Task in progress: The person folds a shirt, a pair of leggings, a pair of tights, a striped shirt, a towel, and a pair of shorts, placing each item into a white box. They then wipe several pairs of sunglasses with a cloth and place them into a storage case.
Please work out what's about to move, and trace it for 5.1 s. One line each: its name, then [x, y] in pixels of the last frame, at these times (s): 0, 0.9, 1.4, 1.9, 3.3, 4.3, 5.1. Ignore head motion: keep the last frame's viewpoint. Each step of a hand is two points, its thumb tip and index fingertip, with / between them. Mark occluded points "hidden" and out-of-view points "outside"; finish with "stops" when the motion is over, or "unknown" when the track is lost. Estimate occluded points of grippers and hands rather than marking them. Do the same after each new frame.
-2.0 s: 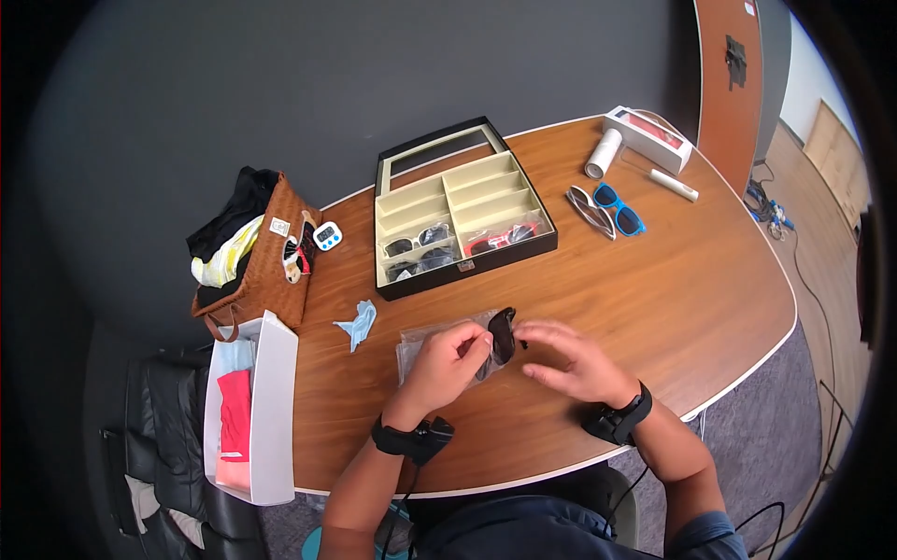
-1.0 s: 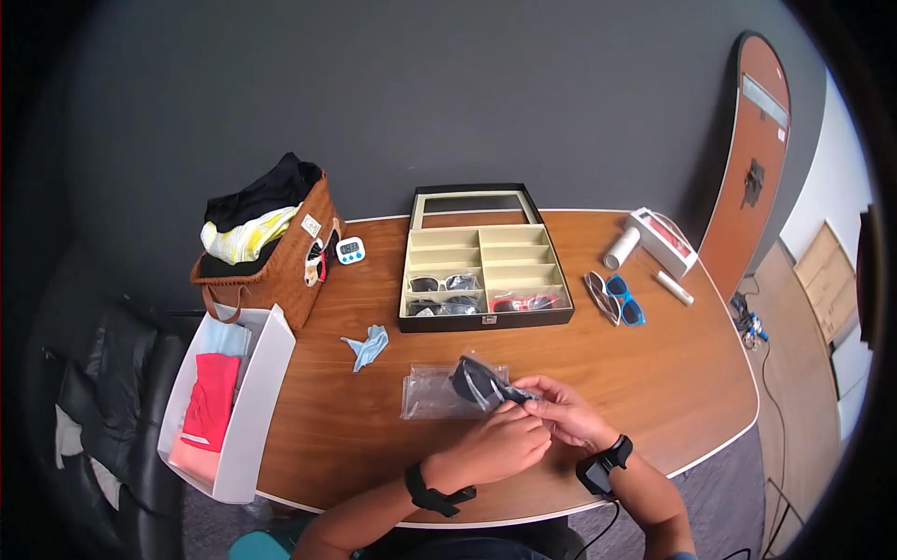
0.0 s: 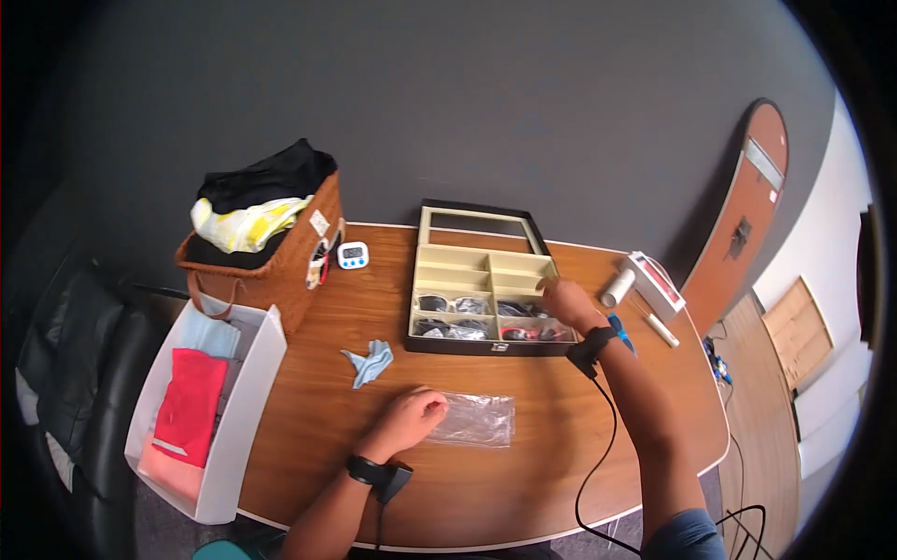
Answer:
white-framed sunglasses: hidden [606, 360] [469, 422] [475, 446] [493, 405] [504, 444] [509, 437]
light blue cleaning cloth: [370, 363] [370, 363] [370, 363] [370, 363] [515, 442] [487, 421] [507, 423]
left hand: [446, 407]/[443, 405] [440, 397]/[437, 396] [444, 395]/[448, 386] [458, 394]/[459, 406] [506, 463]/[512, 453] [494, 431]/[502, 434] [510, 448]/[514, 440]
right hand: [545, 299]/[545, 292] [619, 377]/[615, 378] [502, 432]/[497, 412] [484, 471]/[482, 457] [503, 463]/[491, 436] [516, 442]/[509, 450] [518, 431]/[489, 465]

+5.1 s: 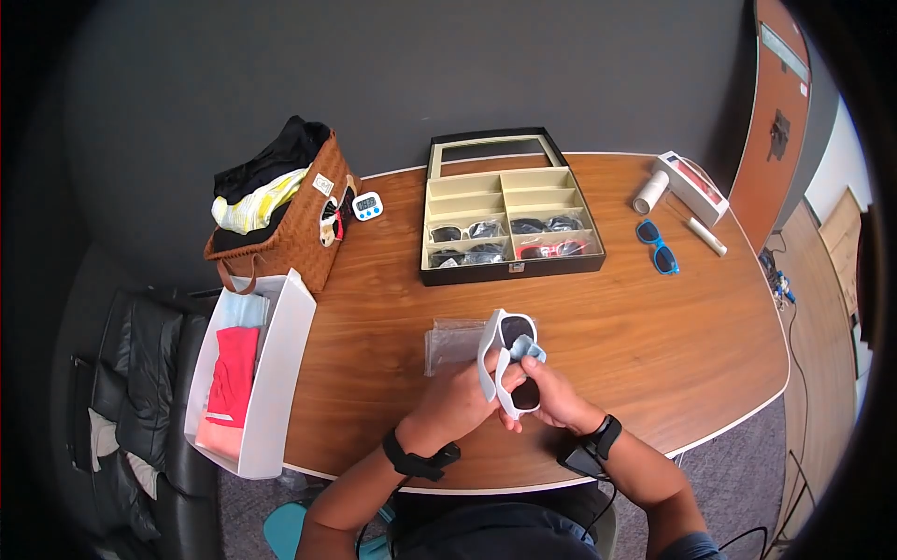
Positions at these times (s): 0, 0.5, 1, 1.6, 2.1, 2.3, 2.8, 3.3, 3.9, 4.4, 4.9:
white-framed sunglasses: [513, 364] [523, 354] [520, 359] [564, 313] [582, 291] [571, 294] [560, 302] [546, 313] [538, 322] [537, 323] [529, 353]
light blue cleaning cloth: [526, 350] [519, 365] [414, 299] stops
left hand: [513, 377]/[519, 368] [494, 378]/[495, 377] [505, 378]/[500, 368] [527, 335]/[521, 343] [531, 347]/[509, 348] [527, 352]/[505, 354] [509, 349]/[497, 353] [493, 346]/[487, 359] [490, 358]/[489, 366] [496, 362]/[485, 361] [489, 354]/[487, 361]
right hand: [525, 357]/[497, 397] [534, 341]/[503, 365] [534, 342]/[502, 372] [577, 319]/[548, 322] [570, 314]/[566, 292] [556, 326]/[556, 298] [545, 338]/[550, 309] [535, 352]/[538, 321] [528, 363]/[531, 332] [527, 363]/[529, 329] [542, 387]/[536, 347]

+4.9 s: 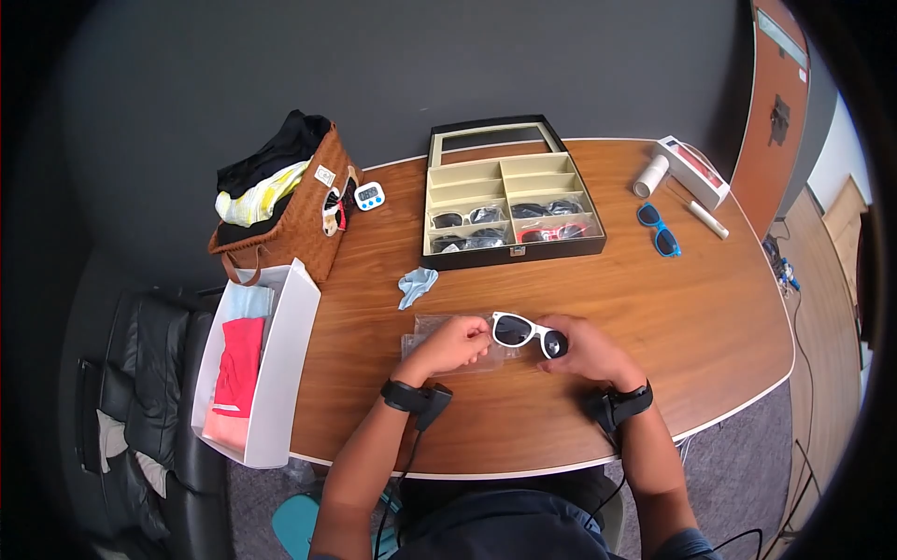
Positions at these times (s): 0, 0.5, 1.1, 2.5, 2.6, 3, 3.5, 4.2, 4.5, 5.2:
white-framed sunglasses: [531, 335] [529, 352] [505, 330] [527, 340] [525, 343] [523, 345] [532, 321] [528, 317] [515, 316] [512, 343]
clear plastic sleeve: [462, 337] [447, 327] [491, 335] [524, 349] [525, 338] [529, 329] [522, 326] [518, 315] [514, 315] [502, 342]
left hand: [492, 337]/[490, 344] [489, 332]/[487, 339] [485, 318]/[487, 324] [511, 329]/[512, 336] [512, 329]/[512, 337] [506, 335]/[506, 343] [511, 344]/[499, 354] [503, 328]/[501, 335] [494, 320]/[496, 329] [524, 379]/[523, 380]
right hand: [545, 368]/[538, 329] [551, 376]/[537, 342] [538, 350]/[539, 301] [547, 343]/[531, 309] [542, 350]/[528, 321] [535, 359]/[535, 346] [550, 329]/[549, 317] [540, 332]/[548, 321] [538, 330]/[543, 308] [549, 318]/[516, 327]

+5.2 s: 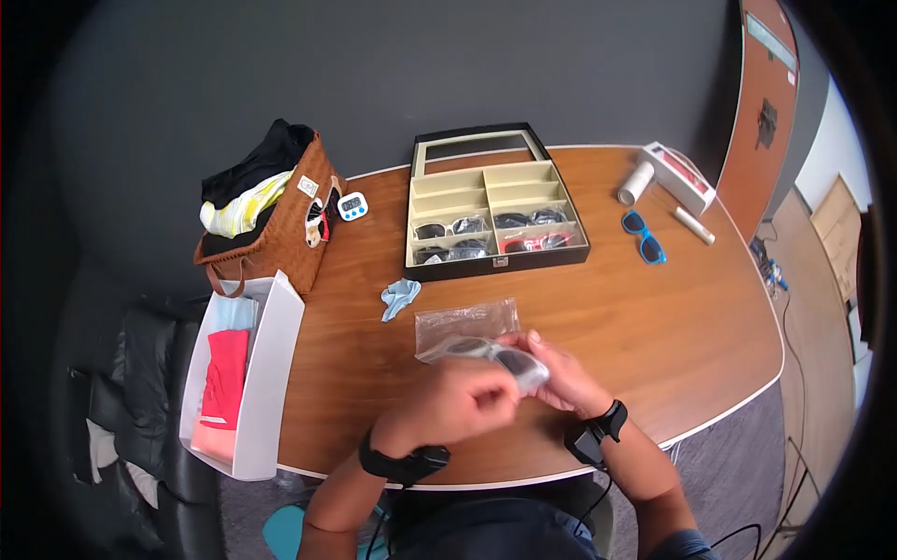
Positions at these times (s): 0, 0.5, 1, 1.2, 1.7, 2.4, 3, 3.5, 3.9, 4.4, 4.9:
white-framed sunglasses: [493, 357] [498, 240] [438, 207] [444, 208] stops
blue-framed sunglasses: [643, 237] [643, 237] [643, 237] [643, 237] [638, 231] [475, 327] [510, 307] [488, 327] [513, 346] [510, 351] [534, 317]
light blue cleaning cloth: [399, 295] [393, 288] [394, 296] [397, 296] [399, 298] [446, 300] [475, 324] [469, 339] [498, 354] [519, 334] [443, 312]
clear plastic sleeve: [484, 357] [490, 236] [435, 207] [441, 208] [453, 206] stops
left hand: [506, 394]/[505, 394] [395, 310]/[399, 301] [387, 310]/[390, 307] [388, 309]/[388, 305] [389, 311]/[388, 299] [444, 317]/[441, 307] [467, 339]/[468, 325] [452, 337]/[460, 322] [482, 344]/[487, 329] [497, 351]/[497, 342] [429, 332]/[428, 324]
right hand: [531, 330]/[498, 340] [506, 255]/[504, 227] [447, 209]/[443, 201] [451, 208]/[452, 199] [631, 232]/[647, 224] [490, 343]/[493, 362] [522, 339]/[528, 335] [505, 339]/[501, 351] [503, 345]/[497, 367] [507, 335]/[485, 369] [533, 307]/[519, 337]

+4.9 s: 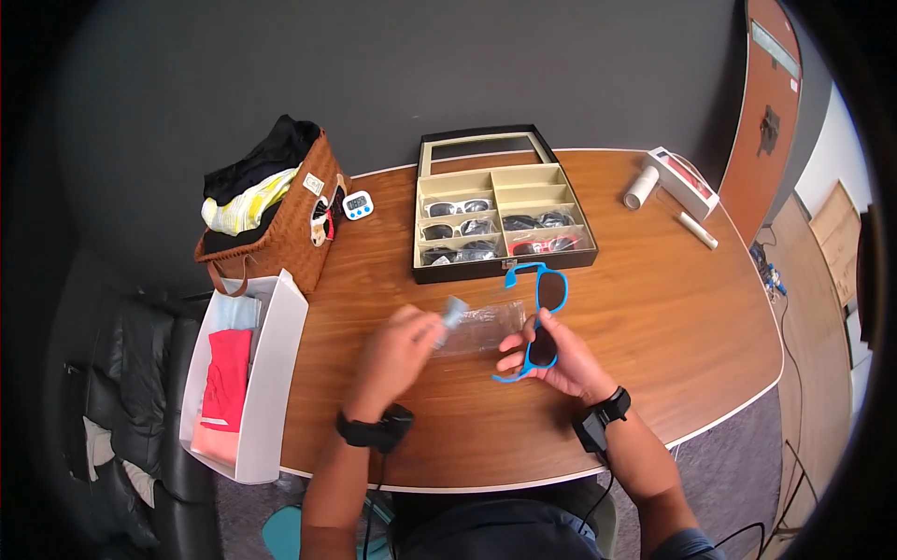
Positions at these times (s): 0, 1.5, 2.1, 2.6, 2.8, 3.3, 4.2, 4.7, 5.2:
blue-framed sunglasses: [545, 319] [569, 297] [556, 341] [561, 339] [561, 337] [558, 337] [557, 342] [556, 345] [553, 352]
light blue cleaning cloth: [453, 314] [401, 301] stops
clear plastic sleeve: [476, 330] [468, 331] [457, 338] [459, 338] [461, 338] [462, 338] [460, 337] [459, 336] [466, 333]
left hand: [441, 334]/[440, 326] [526, 335]/[507, 332] [505, 348]/[490, 349] [507, 362]/[492, 356] [510, 358]/[495, 349] [516, 358]/[500, 353] [515, 357]/[501, 353] [506, 353]/[497, 351] [505, 351]/[501, 353]
right hand: [545, 309]/[531, 339] [561, 338]/[565, 314] [565, 368]/[569, 338] stops

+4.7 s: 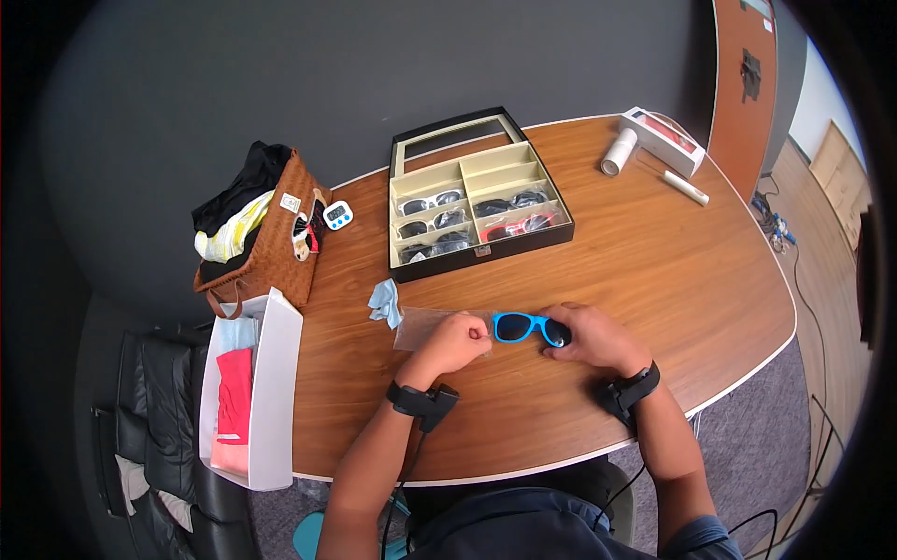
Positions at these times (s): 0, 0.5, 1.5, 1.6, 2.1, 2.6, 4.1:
blue-framed sunglasses: [533, 329] [530, 336] [502, 321] [537, 345] [496, 217] [479, 181] [477, 185]
clear plastic sleeve: [440, 329] [444, 326] [506, 314] [531, 340] [492, 216] [479, 181] [481, 184]
left hand: [488, 341]/[480, 340] [484, 340]/[481, 342] [491, 330]/[489, 331] [530, 368]/[530, 366] [455, 321]/[452, 286] [456, 319]/[462, 320] [445, 321]/[448, 328]
right hand: [553, 353]/[546, 320] [552, 355]/[540, 327] [540, 326]/[524, 310] [541, 319]/[515, 322] [530, 239]/[523, 214] [504, 176]/[495, 174] [497, 316]/[492, 319]

